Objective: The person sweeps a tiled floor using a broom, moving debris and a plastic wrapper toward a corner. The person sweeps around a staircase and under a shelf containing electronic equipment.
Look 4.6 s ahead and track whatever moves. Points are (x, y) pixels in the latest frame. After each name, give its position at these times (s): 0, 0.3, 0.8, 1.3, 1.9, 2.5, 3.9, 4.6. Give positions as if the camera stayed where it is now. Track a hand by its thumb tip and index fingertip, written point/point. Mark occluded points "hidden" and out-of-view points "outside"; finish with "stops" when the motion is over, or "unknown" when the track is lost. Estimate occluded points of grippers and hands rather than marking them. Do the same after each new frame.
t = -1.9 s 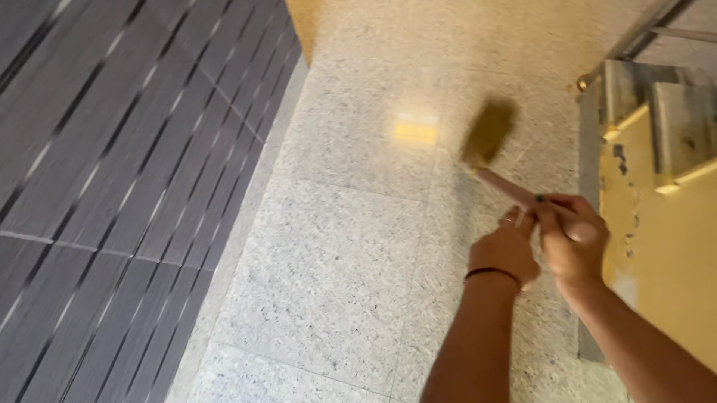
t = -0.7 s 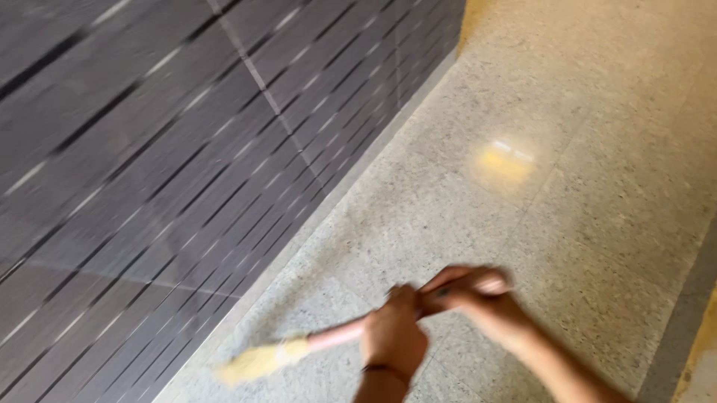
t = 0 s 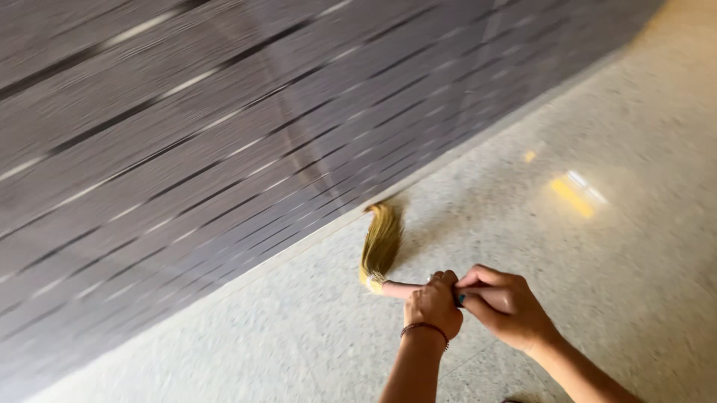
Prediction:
grass broom with pink-brown handle: (390, 288) (265, 361) outside outside outside outside outside outside
left hand: (453, 302)/(452, 288) (346, 339)/(339, 328) outside/(180, 402) (244, 376)/(248, 379) outside outside outside outside
right hand: (466, 296)/(462, 298) (341, 333)/(334, 332) outside outside/(202, 397) outside outside outside outside

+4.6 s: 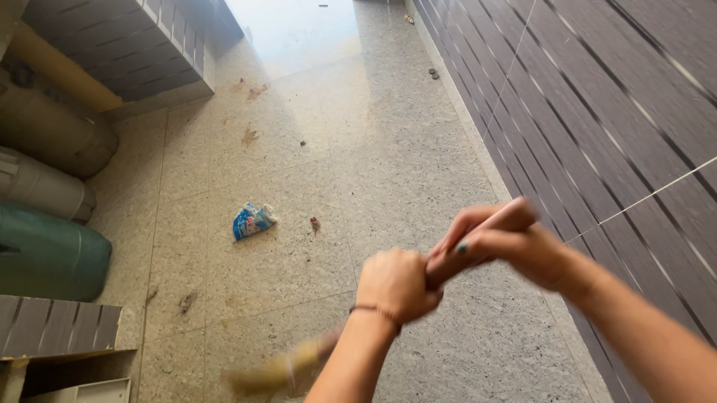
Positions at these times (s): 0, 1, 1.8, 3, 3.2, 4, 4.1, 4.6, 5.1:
grass broom with pink-brown handle: (334, 341) (304, 347) (303, 249) (218, 390) outside outside outside (182, 380) outside
blue plastic wrapper: (253, 221) (253, 221) (254, 209) (245, 205) stops
left hand: (436, 287)/(421, 283) (402, 294)/(387, 288) (374, 249)/(370, 251) (307, 327)/(303, 318) outside outside outside (275, 384)/(267, 383) outside
right hand: (463, 247)/(450, 255) (422, 257)/(405, 267) (384, 267)/(372, 273) (318, 281)/(302, 287) (268, 345)/(261, 354) outside outside outside/(254, 395) outside

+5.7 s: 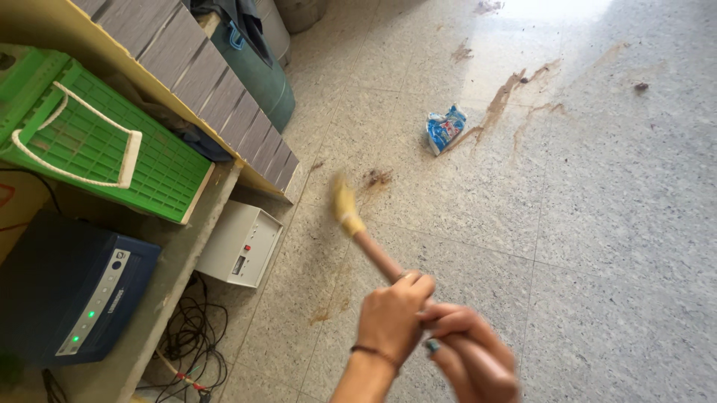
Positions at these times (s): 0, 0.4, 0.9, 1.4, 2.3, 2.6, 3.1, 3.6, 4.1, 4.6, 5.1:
grass broom with pink-brown handle: (379, 257) (349, 312) (302, 285) (354, 272) (431, 227) (414, 256) (416, 296) (439, 238) (411, 306) (369, 310) outside
left hand: (429, 297)/(424, 298) (456, 341)/(447, 331) (344, 308)/(345, 305) (449, 290)/(439, 286) (468, 270)/(465, 270) (502, 281)/(493, 280) (492, 310)/(485, 310) (524, 278)/(512, 280) (516, 329)/(507, 318) (529, 344)/(513, 327) outside
right hand: (432, 343)/(436, 338) (527, 344)/(514, 330) (332, 336)/(331, 326) (500, 302)/(496, 283) (460, 314)/(464, 305) (553, 305)/(545, 284) (507, 329)/(507, 319) (568, 314)/(579, 300) (529, 348)/(525, 348) (672, 318)/(624, 309) outside

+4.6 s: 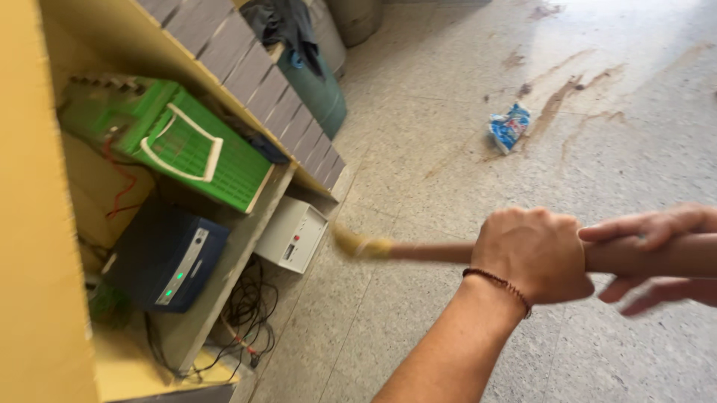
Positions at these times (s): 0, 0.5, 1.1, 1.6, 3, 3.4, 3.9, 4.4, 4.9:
grass broom with pink-brown handle: (437, 253) (289, 364) (214, 373) (398, 298) (219, 263) (269, 257) (354, 254) (361, 259) (381, 305)
left hand: (568, 276)/(556, 266) (450, 388)/(441, 372) outside/(295, 397) (490, 362)/(491, 362) (292, 316)/(291, 291) (321, 314)/(321, 278) (410, 350)/(420, 327) (430, 340)/(436, 327) (478, 389)/(472, 370)
right hand: (689, 250)/(649, 245) (522, 391)/(518, 379) outside outside (304, 356)/(321, 354) (326, 300)/(346, 334) (430, 368)/(441, 368) (455, 361)/(464, 362) (429, 370)/(438, 370)

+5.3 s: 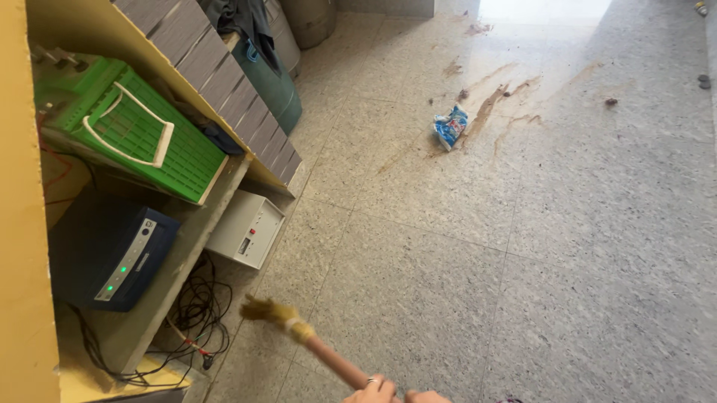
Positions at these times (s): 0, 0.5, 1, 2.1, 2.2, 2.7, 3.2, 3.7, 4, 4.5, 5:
grass broom with pink-brown handle: (325, 354) (455, 205) (459, 171) (482, 274) (505, 247) (468, 323) (577, 256) (494, 193) (448, 210) (519, 98) (398, 133)
blue plastic wrapper: (450, 128) (450, 128) (450, 128) (450, 128) (450, 128) (450, 128) (450, 128) (450, 128) (450, 128) (515, 81) (558, 24)
left hand: (394, 398)/(388, 390) (460, 282)/(500, 264) (492, 295)/(516, 269) (578, 377)/(563, 321) (590, 342)/(564, 284) (577, 367)/(565, 317) (657, 337)/(653, 288) (607, 264)/(596, 234) (514, 228)/(510, 214) (539, 166)/(547, 125) (460, 150)/(458, 126)
right hand: (414, 385)/(419, 382) (487, 271)/(486, 282) (502, 275)/(500, 284) (569, 334)/(578, 338) (578, 310)/(581, 316) (587, 334)/(591, 325) (679, 311)/(683, 318) (607, 243)/(615, 242) (540, 225)/(542, 221) (557, 135)/(579, 141) (460, 133)/(463, 128)

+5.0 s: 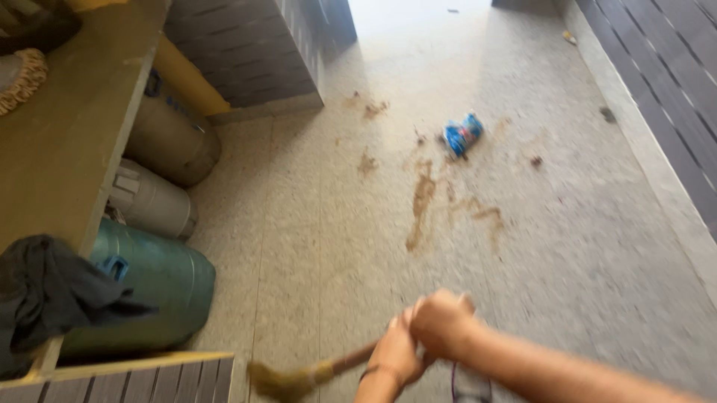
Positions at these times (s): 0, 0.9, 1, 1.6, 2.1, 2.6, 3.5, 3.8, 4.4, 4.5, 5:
grass broom with pink-brown handle: (347, 362) (351, 305) (357, 322) (350, 235) outside hidden outside outside outside outside outside
left hand: (436, 356)/(418, 311) (429, 299)/(426, 286) (423, 318)/(413, 302) (430, 238)/(411, 224) outside outside outside outside outside outside outside
right hand: (427, 332)/(426, 317) (436, 290)/(441, 287) (432, 298)/(435, 292) (484, 256)/(472, 240) outside unknown

